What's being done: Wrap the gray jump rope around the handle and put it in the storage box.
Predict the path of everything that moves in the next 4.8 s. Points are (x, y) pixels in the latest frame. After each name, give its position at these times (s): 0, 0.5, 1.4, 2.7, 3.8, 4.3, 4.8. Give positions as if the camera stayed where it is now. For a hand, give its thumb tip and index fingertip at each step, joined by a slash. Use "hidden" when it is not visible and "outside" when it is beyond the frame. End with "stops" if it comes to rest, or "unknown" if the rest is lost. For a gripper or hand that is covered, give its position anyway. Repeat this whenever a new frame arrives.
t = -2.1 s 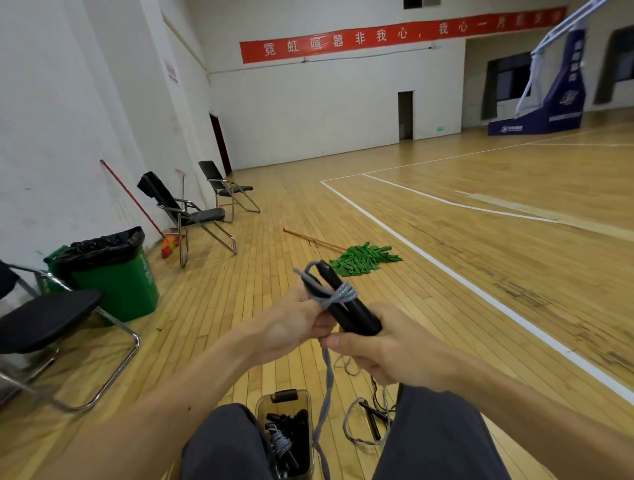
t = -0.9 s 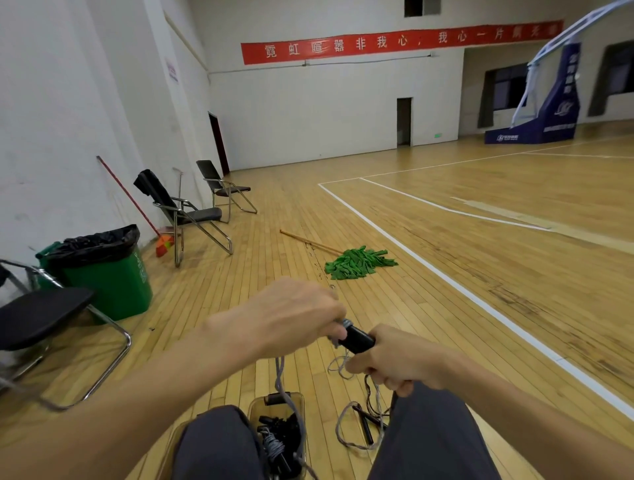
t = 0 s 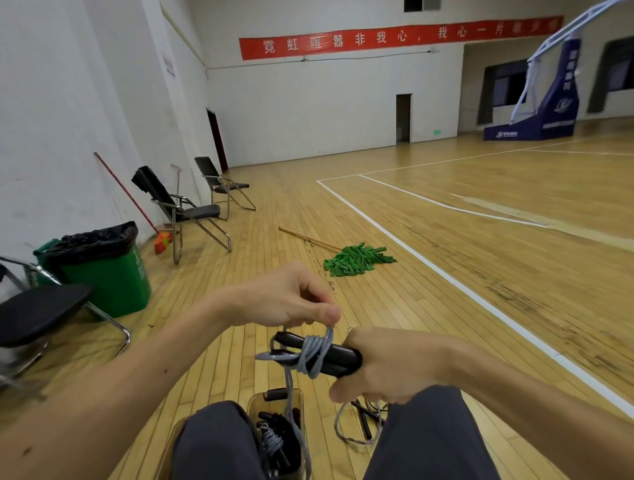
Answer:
gray jump rope with black handles: (315, 354) (334, 283) (342, 326) (323, 292) (336, 336) (323, 378) (322, 434)
left hand: (344, 313)/(326, 328) (331, 296)/(329, 329) (344, 313)/(328, 314) (334, 307)/(341, 318) (325, 340)/(315, 339) (346, 377)/(338, 360) (353, 418)/(343, 404)
right hand: (333, 394)/(361, 385) (325, 327)/(352, 327) (334, 358)/(350, 354) (303, 340)/(331, 350) (326, 368)/(339, 366) (333, 415)/(347, 415) (355, 465)/(366, 454)

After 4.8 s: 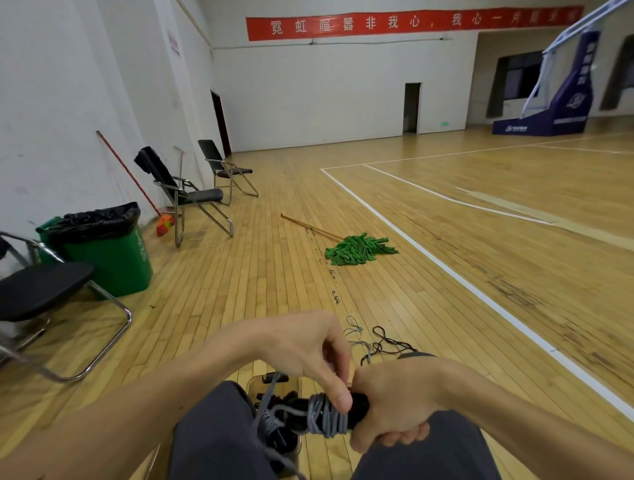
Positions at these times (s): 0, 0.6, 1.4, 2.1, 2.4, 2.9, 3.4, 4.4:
gray jump rope with black handles: (325, 415) (322, 359) (355, 306) (344, 293) (354, 290) (327, 361) (329, 380) (330, 279)
left hand: (356, 401)/(346, 387) (360, 327)/(349, 343) (351, 323)/(359, 336) (338, 305)/(340, 325) (344, 329)/(333, 344) (355, 358)/(333, 330) (363, 359)/(345, 338) (331, 290)/(349, 304)
right hand: (357, 446)/(368, 436) (331, 422)/(331, 435) (350, 345)/(354, 342) (343, 325)/(343, 325) (356, 320)/(361, 319) (356, 385)/(378, 389) (361, 399)/(385, 400) (338, 320)/(346, 326)

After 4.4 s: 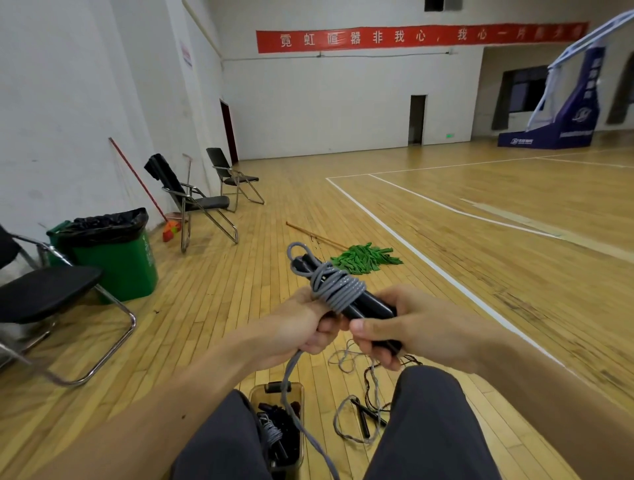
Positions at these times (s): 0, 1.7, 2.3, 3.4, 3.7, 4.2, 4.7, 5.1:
gray jump rope with black handles: (339, 290) (338, 385) (328, 295) (360, 338) (337, 366) (319, 390) (311, 369) (317, 356)
left hand: (340, 300)/(357, 315) (374, 350)/(338, 335) (327, 306)/(332, 310) (354, 333)/(343, 336) (377, 337)/(364, 337) (358, 345)/(352, 360) (356, 324)/(361, 337) (354, 327)/(351, 332)
right hand: (348, 331)/(355, 338) (366, 412)/(387, 417) (332, 330)/(334, 338) (358, 359)/(372, 367) (352, 395)/(367, 392) (337, 421)/(349, 417) (329, 385)/(344, 399) (338, 414)/(329, 344)

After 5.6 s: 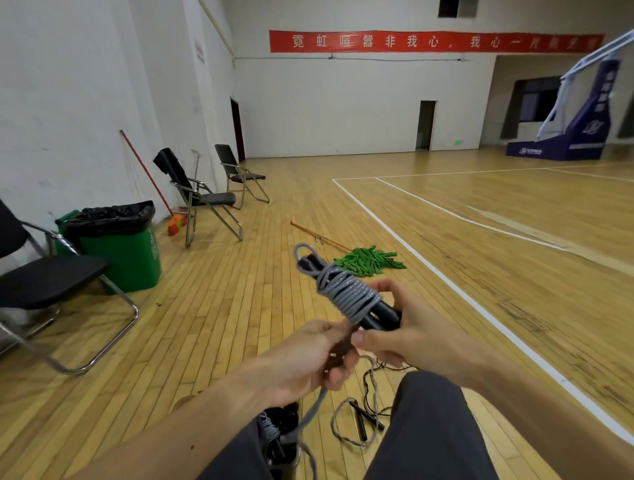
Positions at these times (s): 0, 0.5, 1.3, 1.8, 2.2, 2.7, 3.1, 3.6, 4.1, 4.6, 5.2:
gray jump rope with black handles: (348, 294) (369, 322) (329, 377) (340, 328) (363, 291) (365, 345) (336, 357) (330, 344) (351, 292) (295, 316) (271, 372)
left hand: (355, 325)/(364, 343) (374, 355)/(354, 354) (372, 345)/(348, 332) (361, 298)/(352, 326) (358, 324)/(354, 356) (371, 359)/(347, 347) (361, 352)/(345, 328) (357, 305)/(344, 310) (342, 314)/(352, 315) (292, 294)/(306, 320) (278, 362)/(277, 379)
right hand: (350, 345)/(355, 297) (372, 360)/(369, 337) (340, 406)/(365, 401) (346, 367)/(345, 356) (358, 314)/(369, 325) (351, 306)/(358, 363) (335, 335)/(355, 379) (336, 387)/(333, 368) (341, 324)/(342, 307) (276, 356)/(306, 290) (265, 386)/(274, 380)

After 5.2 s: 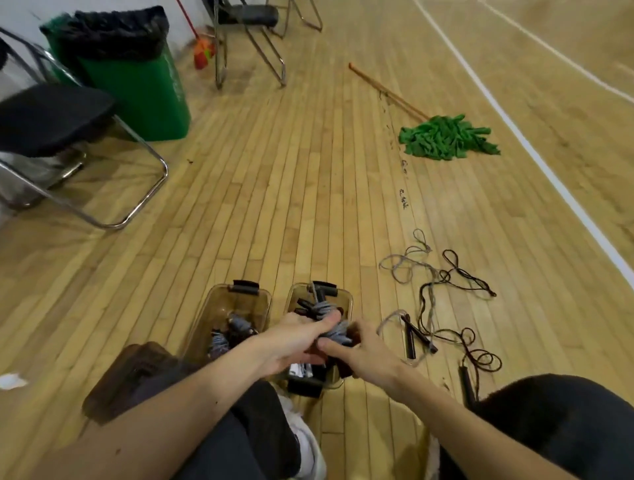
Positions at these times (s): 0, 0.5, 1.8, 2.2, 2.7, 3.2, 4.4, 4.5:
gray jump rope with black handles: (329, 323) (321, 317) (314, 328) stops
gray jump rope with black handles: (409, 333) (409, 333) (404, 332) (394, 321) (468, 175) hidden hidden hidden
left hand: (342, 315)/(336, 330) (323, 308)/(315, 318) (410, 324)/(408, 337) (398, 311)/(396, 319) (493, 149)/(482, 172) unknown
right hand: (321, 347)/(333, 337) (314, 320)/(318, 326) (412, 344)/(412, 336) (394, 322)/(395, 318) (449, 202)/(448, 192) unknown

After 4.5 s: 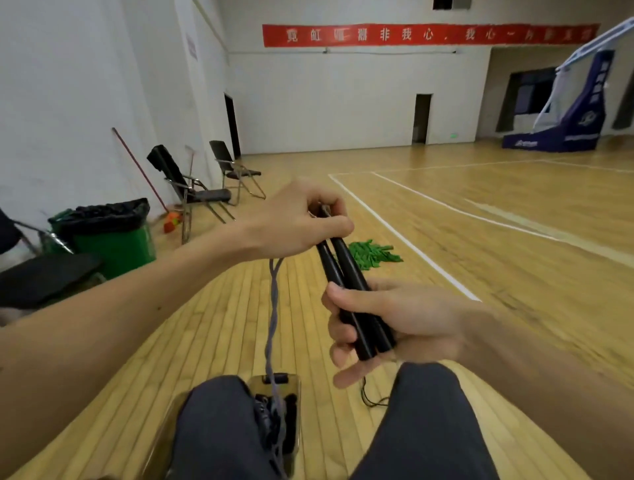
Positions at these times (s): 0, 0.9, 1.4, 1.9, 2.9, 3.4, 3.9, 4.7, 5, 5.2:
gray jump rope with black handles: (347, 285) (358, 339) (357, 374) (338, 444) (364, 336) (367, 384) (354, 420) (403, 299) (379, 350) (349, 377)
left hand: (353, 223)/(339, 237) (336, 314)/(353, 342) (344, 370)/(326, 369) (375, 419)/(325, 406) (329, 324)/(341, 343) (318, 391)/(334, 377) (375, 406)/(367, 382) (356, 356)/(349, 381) (361, 350)/(351, 349) (371, 337)/(359, 337)
right hand: (319, 292)/(338, 313) (345, 353)/(374, 374) (353, 392)/(364, 403) (341, 464)/(355, 463) (347, 357)/(354, 354) (352, 399)/(360, 404) (334, 443)/(367, 443) (387, 321)/(383, 305) (369, 374)/(365, 364) (341, 405)/(345, 401)

